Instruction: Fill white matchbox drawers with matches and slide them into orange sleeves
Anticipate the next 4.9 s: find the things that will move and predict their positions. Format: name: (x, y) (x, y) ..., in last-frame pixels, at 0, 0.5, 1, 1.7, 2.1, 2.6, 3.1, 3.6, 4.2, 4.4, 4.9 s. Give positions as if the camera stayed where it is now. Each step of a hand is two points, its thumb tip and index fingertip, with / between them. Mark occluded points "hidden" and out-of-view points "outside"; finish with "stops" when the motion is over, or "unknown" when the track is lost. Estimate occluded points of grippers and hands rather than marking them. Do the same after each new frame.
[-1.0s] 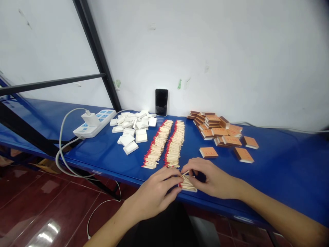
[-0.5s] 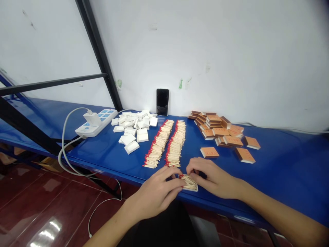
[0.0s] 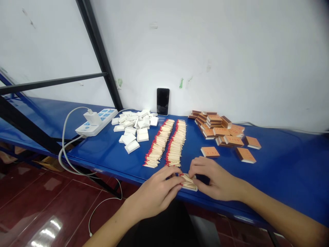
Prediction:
right hand: (194, 178)/(192, 184) (194, 178)/(190, 181) (195, 175)/(193, 182) (193, 177)/(197, 185) (192, 182)/(194, 178) (192, 178)/(193, 178) (191, 179)/(190, 178) (190, 173)/(190, 178) (192, 175)/(190, 179) (192, 175)/(189, 178) (189, 177)/(189, 179)

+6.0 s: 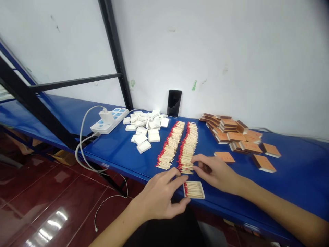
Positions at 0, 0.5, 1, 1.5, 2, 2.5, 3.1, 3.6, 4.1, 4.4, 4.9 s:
left hand: (187, 200)/(189, 178) (186, 196)/(190, 176) (186, 193)/(191, 179) (184, 193)/(190, 180) (183, 198)/(189, 184) stops
right hand: (194, 169)/(191, 167) (195, 169)/(193, 169) (194, 167)/(192, 170) (196, 170)/(194, 171) (195, 175)/(195, 177) (194, 176)/(194, 178) (195, 175)/(193, 176) (195, 176)/(193, 177) (195, 171)/(190, 171) (193, 170)/(187, 172) (189, 171)/(186, 171)

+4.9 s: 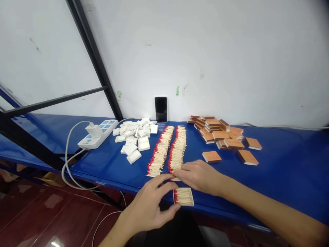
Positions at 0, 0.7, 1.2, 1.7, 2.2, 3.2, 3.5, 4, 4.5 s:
right hand: (179, 176)/(177, 176) (179, 174)/(175, 176) (182, 176)/(180, 179) (183, 170)/(182, 173) (178, 177)/(175, 181) (186, 178)/(187, 180) stops

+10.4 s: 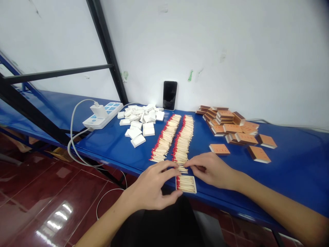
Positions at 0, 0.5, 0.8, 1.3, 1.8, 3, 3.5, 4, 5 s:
white matchbox drawer with matches: (186, 184) (186, 184) (186, 184) (186, 184) (185, 184) (182, 187) stops
left hand: (179, 192)/(182, 177) (179, 192)/(183, 178) (179, 193)/(183, 178) (179, 192)/(182, 177) (179, 193)/(182, 178) (175, 195)/(179, 181) (172, 196)/(175, 181) stops
right hand: (193, 168)/(184, 170) (193, 168)/(182, 171) (193, 168)/(181, 170) (192, 168)/(184, 172) (192, 168)/(184, 172) (189, 172)/(182, 171) stops

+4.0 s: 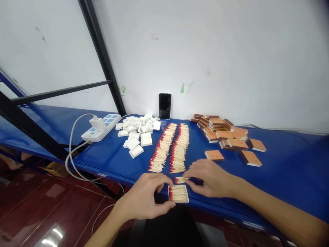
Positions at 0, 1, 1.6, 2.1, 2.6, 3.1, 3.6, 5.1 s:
small bunch of red-tipped matches: (181, 180) (182, 181) (181, 180) (182, 179) (181, 179) (181, 178) (182, 178) (180, 187)
right hand: (188, 181)/(184, 182) (187, 181)/(184, 180) (185, 182)/(183, 183) (186, 179)/(185, 182) (186, 177)/(189, 183) (186, 177)/(188, 183) (188, 179)/(187, 183) (190, 190)/(192, 195)

